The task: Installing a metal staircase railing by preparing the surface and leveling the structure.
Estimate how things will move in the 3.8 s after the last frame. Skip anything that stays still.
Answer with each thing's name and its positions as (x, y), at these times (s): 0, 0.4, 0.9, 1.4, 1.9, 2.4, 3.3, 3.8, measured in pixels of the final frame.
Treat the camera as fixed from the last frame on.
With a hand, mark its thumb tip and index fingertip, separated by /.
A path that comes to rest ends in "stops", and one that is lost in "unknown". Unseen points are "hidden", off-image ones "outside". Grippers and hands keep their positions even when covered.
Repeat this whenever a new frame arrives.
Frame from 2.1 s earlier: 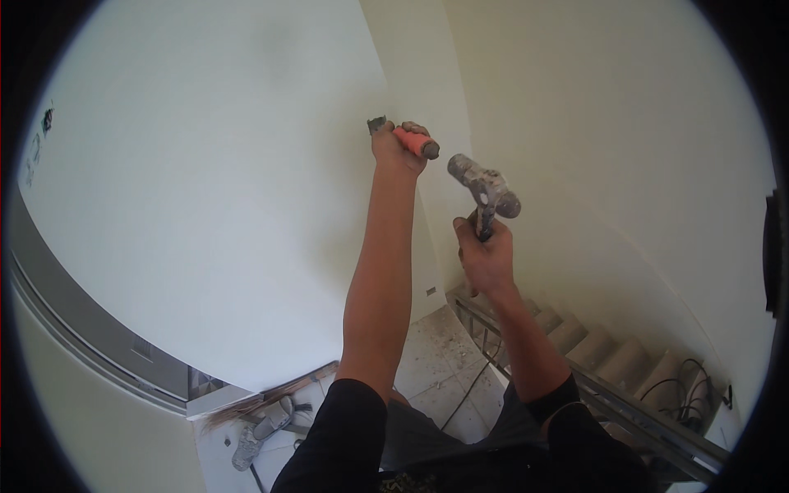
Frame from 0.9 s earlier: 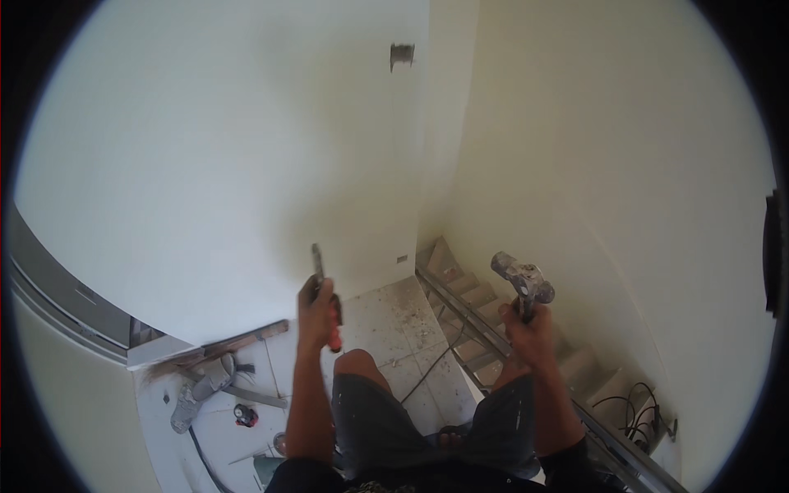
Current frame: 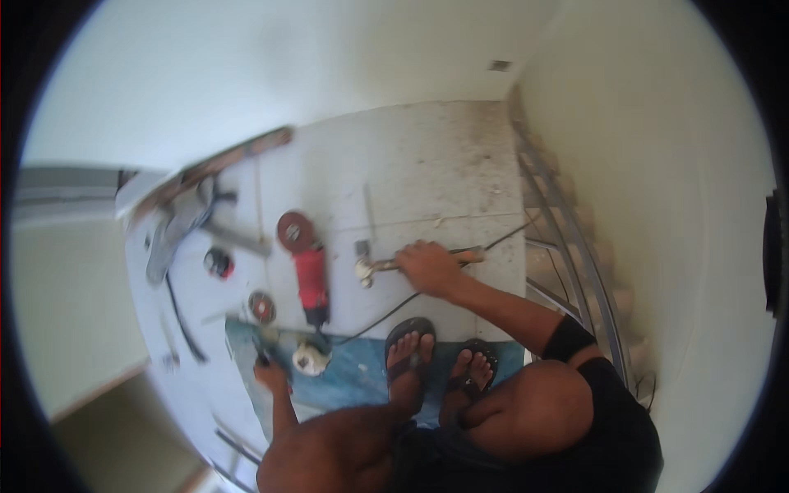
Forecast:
left hand: (270, 359)/(263, 357) (268, 355)/(245, 351) (276, 392)/(261, 362) (250, 421)/(259, 386) (650, 468)/(637, 407) outside outside outside
right hand: (404, 270)/(405, 263) (392, 266)/(393, 262) (476, 377)/(483, 358) outside outside outside outside outside

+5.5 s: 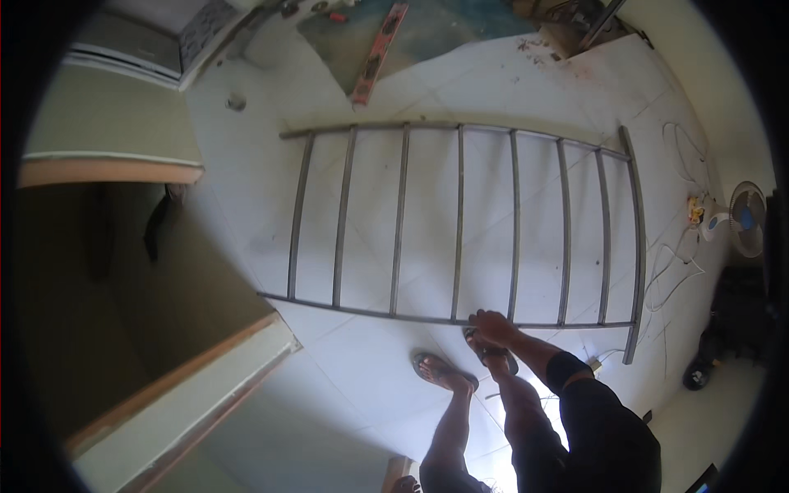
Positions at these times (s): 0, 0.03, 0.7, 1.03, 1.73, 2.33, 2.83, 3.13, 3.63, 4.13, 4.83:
metal railing panel: (460, 224) (460, 224) (470, 161) (472, 74) outside outside outside outside outside outside outside
left hand: (385, 453)/(380, 448) (383, 450)/(378, 445) (286, 164)/(318, 168) outside unknown
right hand: (479, 328)/(476, 320) (480, 330)/(477, 322) (541, 174)/(530, 167) outside unknown

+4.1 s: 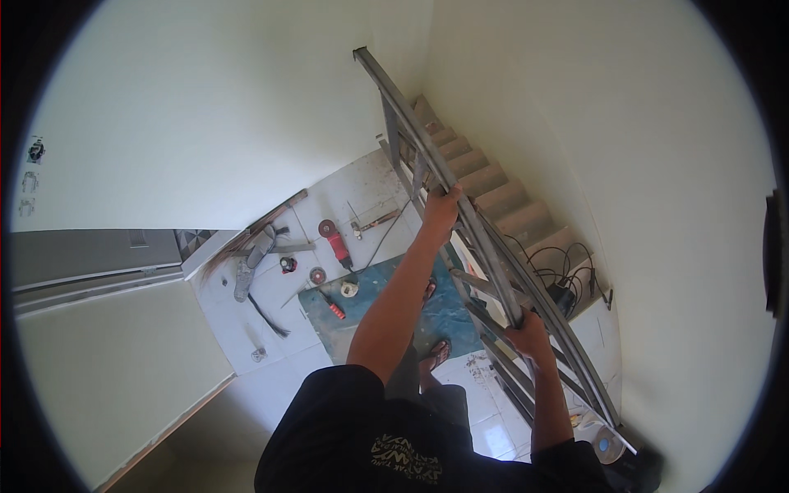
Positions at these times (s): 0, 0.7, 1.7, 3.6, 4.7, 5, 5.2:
metal railing panel: (466, 244) (465, 242) (489, 328) (523, 285) (542, 388) (538, 378) (536, 380)
left hand: (459, 184)/(460, 190) (459, 186)/(461, 191) (483, 254)/(484, 272) (496, 276)/(493, 281) (496, 373)/(496, 355) (512, 395)/(516, 379) (504, 397)/(508, 383)
right hand: (511, 329)/(514, 319) (507, 323)/(513, 315) (496, 328)/(509, 318) (538, 446)/(539, 446) (559, 437)/(553, 425) (564, 431)/(561, 423) (571, 429)/(570, 419)

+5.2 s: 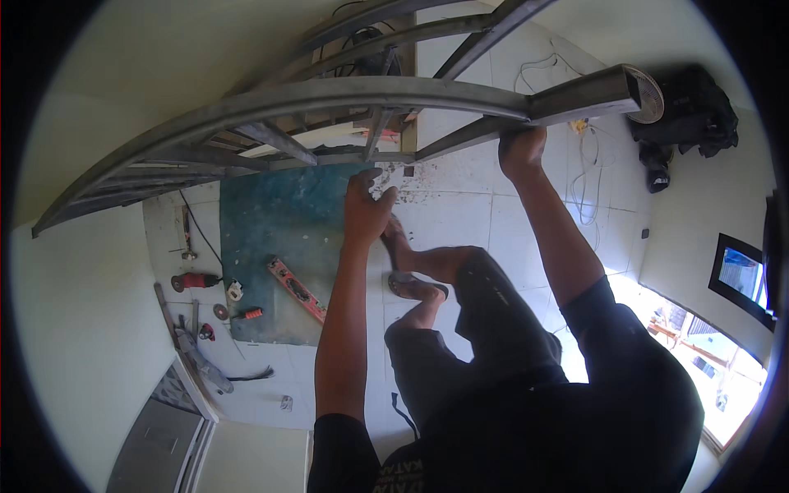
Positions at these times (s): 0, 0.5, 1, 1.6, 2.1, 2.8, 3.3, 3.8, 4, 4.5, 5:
metal railing panel: (296, 133) (220, 118) (201, 129) (192, 157) (185, 161) (184, 157) (280, 96) (245, 85) stops
left hand: (387, 191)/(371, 174) (458, 145)/(443, 124) (447, 127)/(441, 128) (441, 146)/(436, 131) (443, 146)/(441, 133) (444, 157)/(442, 144) (451, 139)/(440, 126) (330, 291)/(320, 298) (338, 285)/(332, 289) (260, 294)/(261, 298) (271, 287)/(271, 295)
right hand: (534, 104)/(511, 97) (559, 107)/(492, 88) (416, 131)/(395, 138) (436, 133)/(414, 131) (433, 135)/(411, 126) (436, 132)/(411, 129) (442, 127)/(422, 111) (445, 135)/(440, 143) (421, 177)/(425, 180) (331, 223)/(331, 218) (193, 233)/(184, 233)

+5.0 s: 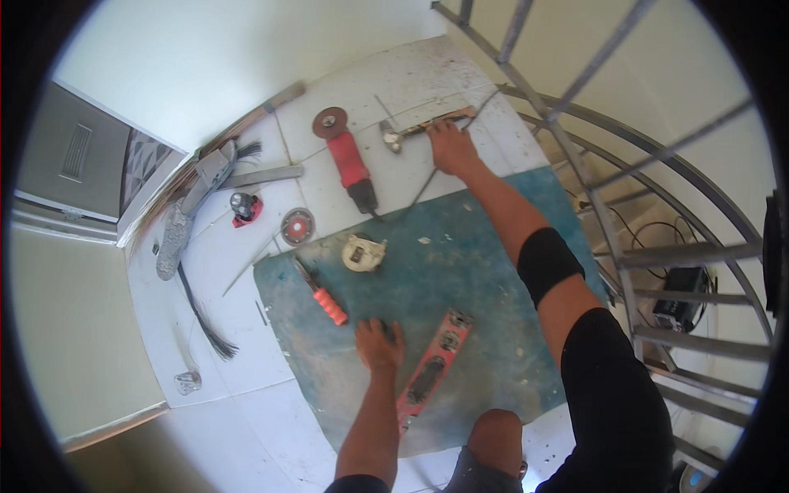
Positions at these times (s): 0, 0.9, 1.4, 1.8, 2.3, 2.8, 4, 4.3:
ball-peen hammer: (427, 126) (605, 425) outside hidden hidden hidden hidden hidden
metal railing panel: (641, 166) (641, 166) (641, 166) (657, 144) (667, 153) (666, 163) (677, 212) (674, 225)
left hand: (396, 323)/(382, 327) (497, 269)/(484, 258) (703, 421)/(715, 401) unknown
right hand: (441, 147)/(435, 129) (596, 419)/(595, 416) outside/(622, 488) unknown

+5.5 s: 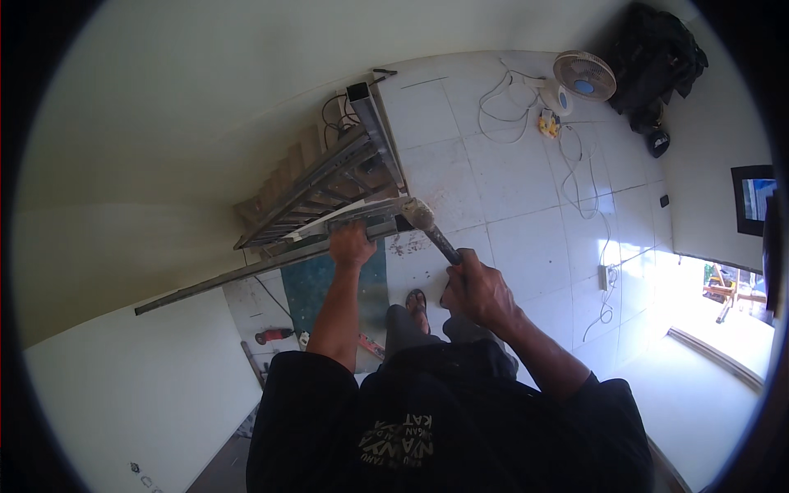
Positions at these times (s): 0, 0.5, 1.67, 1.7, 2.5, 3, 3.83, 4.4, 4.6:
ball-peen hammer: (446, 250) (443, 243) (436, 247) (444, 249) (505, 376) (540, 346) (535, 394) hidden hidden
metal railing panel: (302, 250) (298, 253) (289, 257) (289, 255) (275, 261) stops
left hand: (371, 237)/(360, 227) (368, 237)/(360, 230) (363, 238)/(353, 227) (364, 237)/(355, 226) (354, 313)/(349, 311) (370, 317)/(369, 318) (401, 387)/(399, 385) (425, 374)/(422, 374) (423, 366)/(421, 368)
right hand: (452, 268)/(461, 260) (452, 268)/(456, 255) (442, 268)/(444, 254) (450, 269)/(452, 255) (502, 371)/(498, 374) (536, 350)/(537, 356) (530, 400)/(531, 405) (535, 400)/(537, 400) (549, 385)/(552, 387)

